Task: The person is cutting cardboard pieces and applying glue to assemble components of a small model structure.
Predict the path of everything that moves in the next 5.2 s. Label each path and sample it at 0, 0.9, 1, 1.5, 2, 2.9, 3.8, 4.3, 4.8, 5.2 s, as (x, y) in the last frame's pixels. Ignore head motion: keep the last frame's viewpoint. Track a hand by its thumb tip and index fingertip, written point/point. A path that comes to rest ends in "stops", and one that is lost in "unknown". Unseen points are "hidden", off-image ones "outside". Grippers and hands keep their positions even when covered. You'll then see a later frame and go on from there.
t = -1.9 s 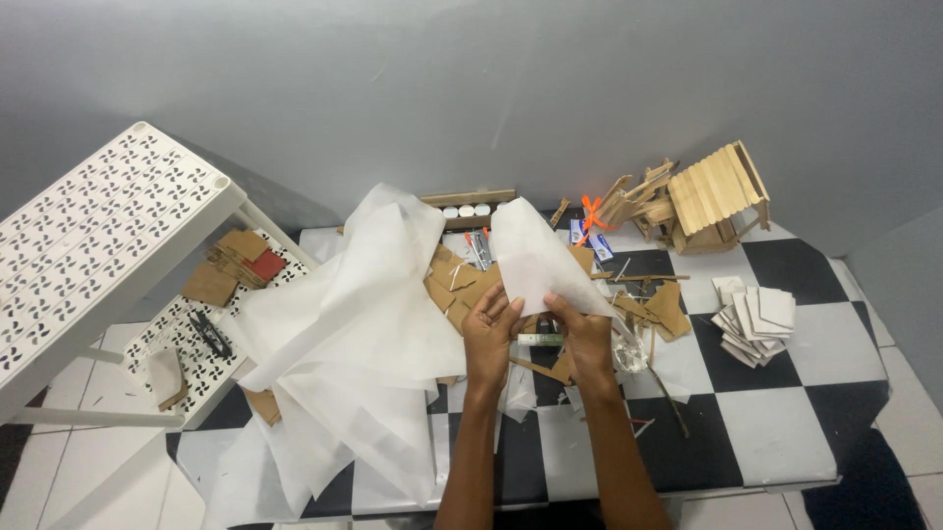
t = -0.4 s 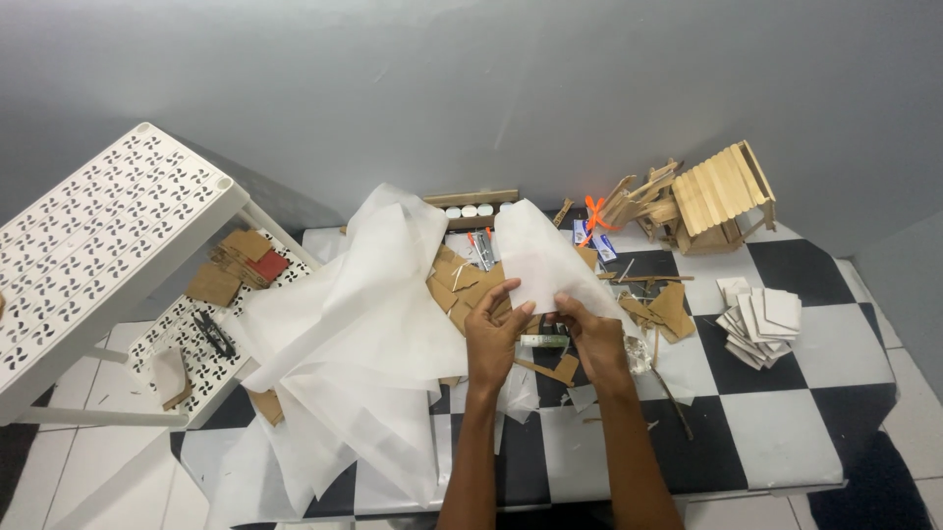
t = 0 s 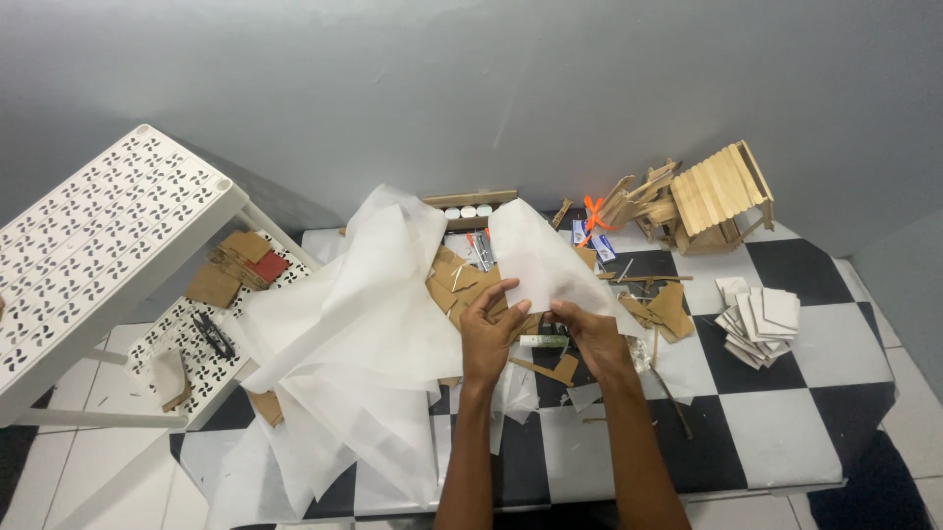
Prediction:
translucent white sheet piece: (541, 265) (534, 266) (528, 262) (475, 174) (497, 179) (491, 232) (508, 250) stops
black-handled scissors: hidden hidden hidden (547, 289) (548, 292) (540, 366) (539, 338) stops
left hand: (528, 305)/(514, 278) (532, 304)/(501, 273) (531, 300)/(499, 269) (496, 225)/(468, 196) (514, 229)/(480, 198) (498, 280)/(473, 252) (524, 298)/(490, 267) stops
right hand: (559, 303)/(549, 304) (542, 312)/(546, 307) (535, 309)/(539, 306) (546, 323)/(561, 306) (553, 320)/(564, 301) (537, 408)/(537, 363) (537, 359)/(532, 335) stops

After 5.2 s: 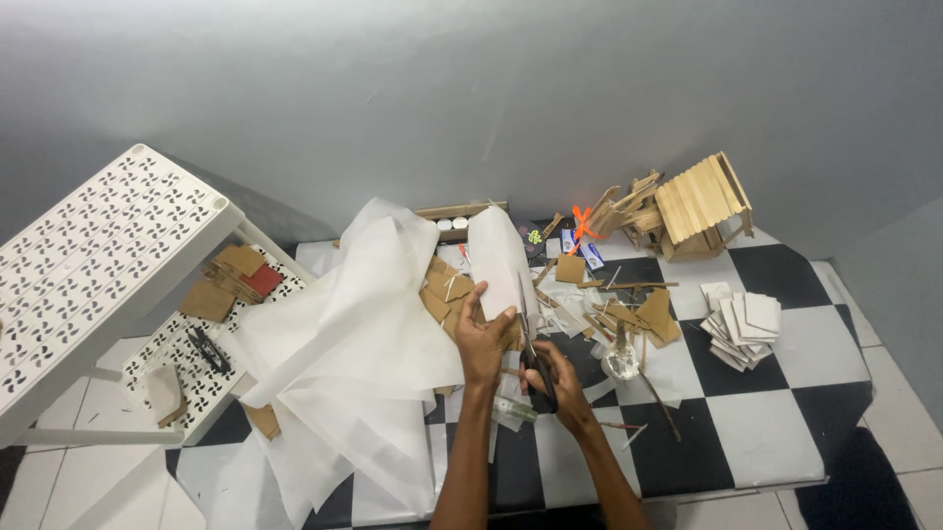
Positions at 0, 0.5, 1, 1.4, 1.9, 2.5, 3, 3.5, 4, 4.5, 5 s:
translucent white sheet piece: (498, 265) (497, 267) (498, 273) (496, 275) (506, 280) (505, 289) (509, 289) (511, 287) (489, 251) (508, 280) (507, 279)
left hand: (516, 313)/(482, 284) (517, 313)/(484, 286) (515, 320)/(484, 291) (513, 322)/(482, 293) (520, 331)/(492, 299) (519, 337)/(489, 298) (525, 340)/(497, 298) (523, 340)/(494, 296) (493, 309)/(476, 259) (523, 337)/(498, 286) (523, 336)/(497, 286)

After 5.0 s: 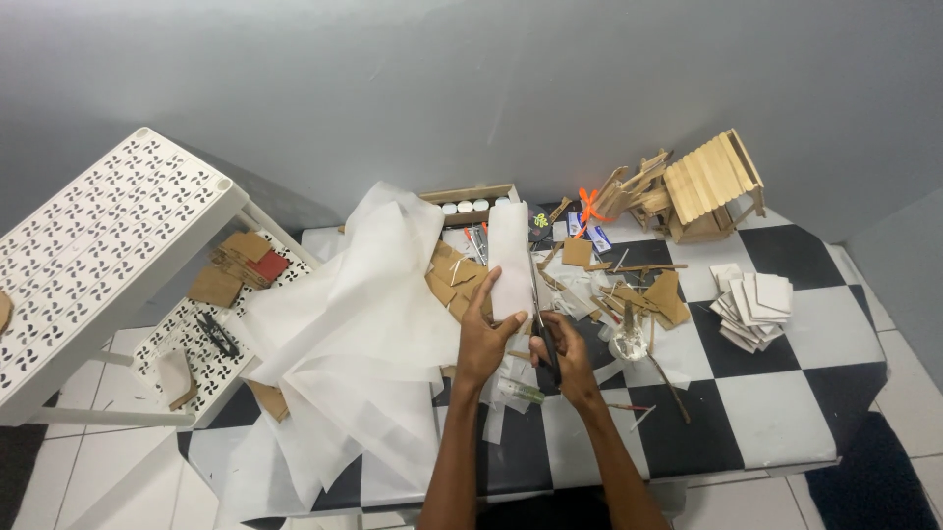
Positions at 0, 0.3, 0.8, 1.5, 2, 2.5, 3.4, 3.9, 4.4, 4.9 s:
translucent white sheet piece: (510, 261) (513, 262) (513, 263) (507, 261) (489, 244) (491, 257) (500, 277) (499, 278) (496, 284) (485, 279)
black-handled scissors: (539, 322) (540, 323) (540, 323) (545, 322) (563, 309) (559, 307) (554, 310) (553, 312) (547, 308) (532, 308)
left hand: (526, 318)/(500, 268) (529, 319)/(503, 269) (527, 318)/(501, 270) (513, 318)/(495, 267) (467, 295)/(477, 239) (460, 305)/(472, 252) (465, 313)/(487, 262) (464, 312)/(483, 261) (467, 315)/(489, 266) (472, 308)/(484, 256)
right hand: (532, 338)/(534, 319) (530, 336)/(533, 318) (532, 337)/(535, 319) (543, 343)/(541, 325) (571, 331)/(564, 315) (564, 331)/(556, 310) (559, 334)/(547, 308) (556, 339)/(546, 310) (547, 333)/(541, 310) (535, 325)/(531, 300)

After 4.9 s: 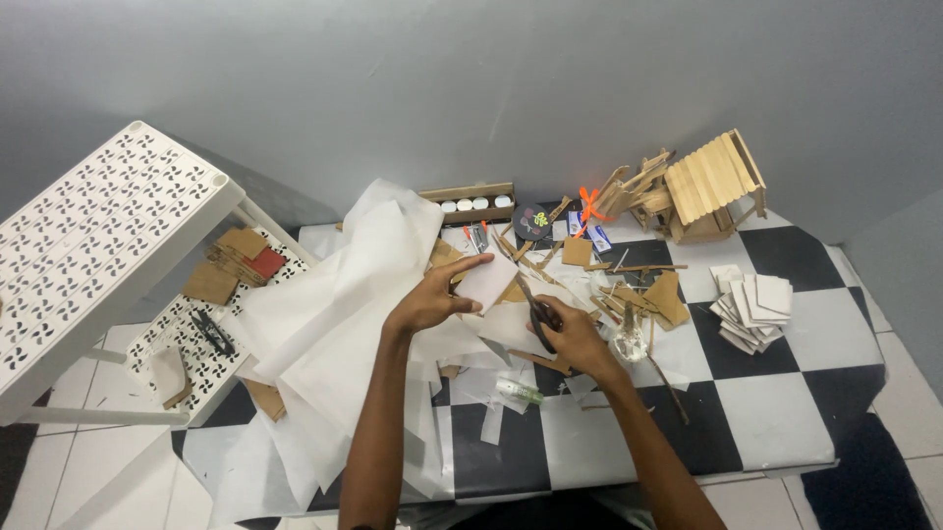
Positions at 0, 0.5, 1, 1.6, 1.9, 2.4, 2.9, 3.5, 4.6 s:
translucent white sheet piece: (488, 280) (469, 223) (533, 265) (547, 298) (545, 308) (545, 308) (545, 308) (545, 308) hidden
black-handled scissors: (535, 309) (514, 295) (521, 308) stops
small pink card: hidden hidden hidden (503, 301) (501, 303) (499, 303) (500, 304) (487, 252) (523, 304)
glue tube with green tip: (519, 390) (519, 390) (519, 390) (519, 390) (517, 392) (528, 363) (563, 321) (562, 307) (559, 274)
left hand: (474, 308)/(486, 256) (481, 251)/(458, 205) (542, 297)/(523, 245) (511, 323)/(495, 291) (508, 328)/(492, 294) (504, 320)/(492, 292) (501, 319)/(491, 294) (494, 268)/(473, 241) (534, 316)/(525, 281)
right hand: (537, 326)/(533, 301) (531, 319)/(523, 299) (543, 274)/(551, 270) (558, 315)/(561, 316) (523, 372)/(531, 354) (527, 381)/(532, 373) (563, 313)/(560, 319) (573, 295)/(555, 305) (545, 279)/(561, 271)

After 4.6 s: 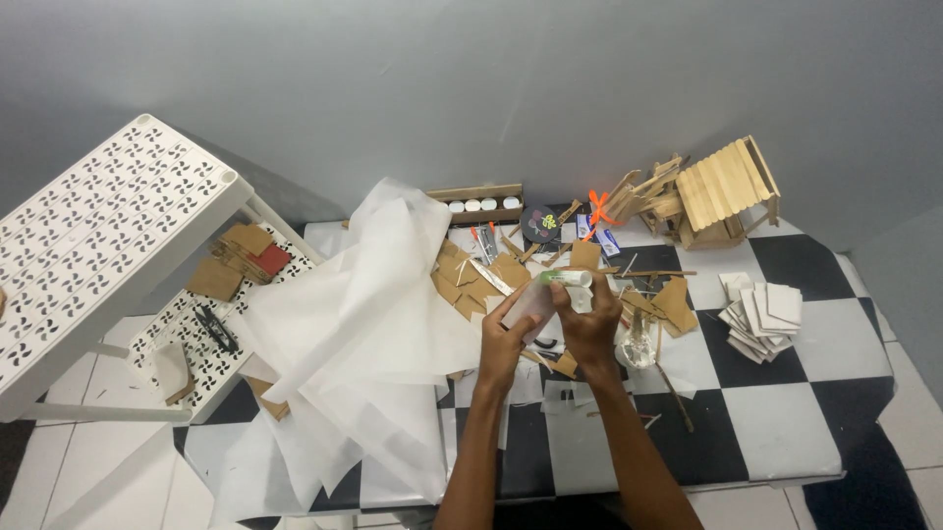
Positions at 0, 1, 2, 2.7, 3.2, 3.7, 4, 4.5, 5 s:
glue tube with green tip: (567, 278) (567, 277) (571, 310) (557, 309) (564, 306) (568, 302) (581, 297) (548, 308) (565, 302)
right hand: (553, 283)/(569, 275) (553, 284)/(567, 274) (554, 309)/(573, 301) (543, 309)/(558, 304) (546, 305)/(561, 300) (554, 300)/(569, 295) (568, 296)/(585, 291) (534, 310)/(547, 303) (550, 303)/(564, 295)

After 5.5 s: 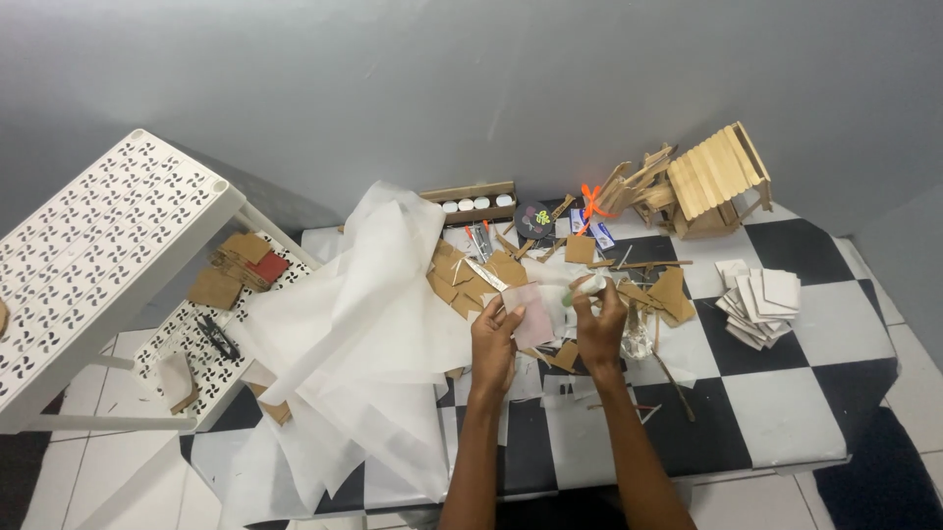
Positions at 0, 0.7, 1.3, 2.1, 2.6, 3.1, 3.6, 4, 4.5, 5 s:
small pink card: (529, 317) (528, 325) (528, 312) (511, 289) (515, 288) (519, 290) (521, 296) stops
glue tube with green tip: (585, 289) (566, 301) (572, 295) (582, 304) (550, 323) (550, 325) (570, 310) (585, 315) (559, 329) (572, 321)
left hand: (521, 311)/(512, 289) (535, 314)/(518, 291) (525, 324)/(521, 310) (513, 307)/(509, 300) (515, 307)/(508, 295) (518, 308)/(515, 297) (519, 314)/(516, 302) (515, 316)/(510, 305) (521, 307)/(519, 295) (528, 310)/(528, 298)
right hand: (575, 294)/(574, 289) (543, 309)/(544, 312) (549, 297)/(548, 302) (571, 290)/(562, 289) (530, 326)/(539, 313) (532, 321)/(538, 312) (553, 307)/(562, 300) (568, 310)/(575, 307) (541, 328)/(550, 319) (553, 317)/(561, 311)

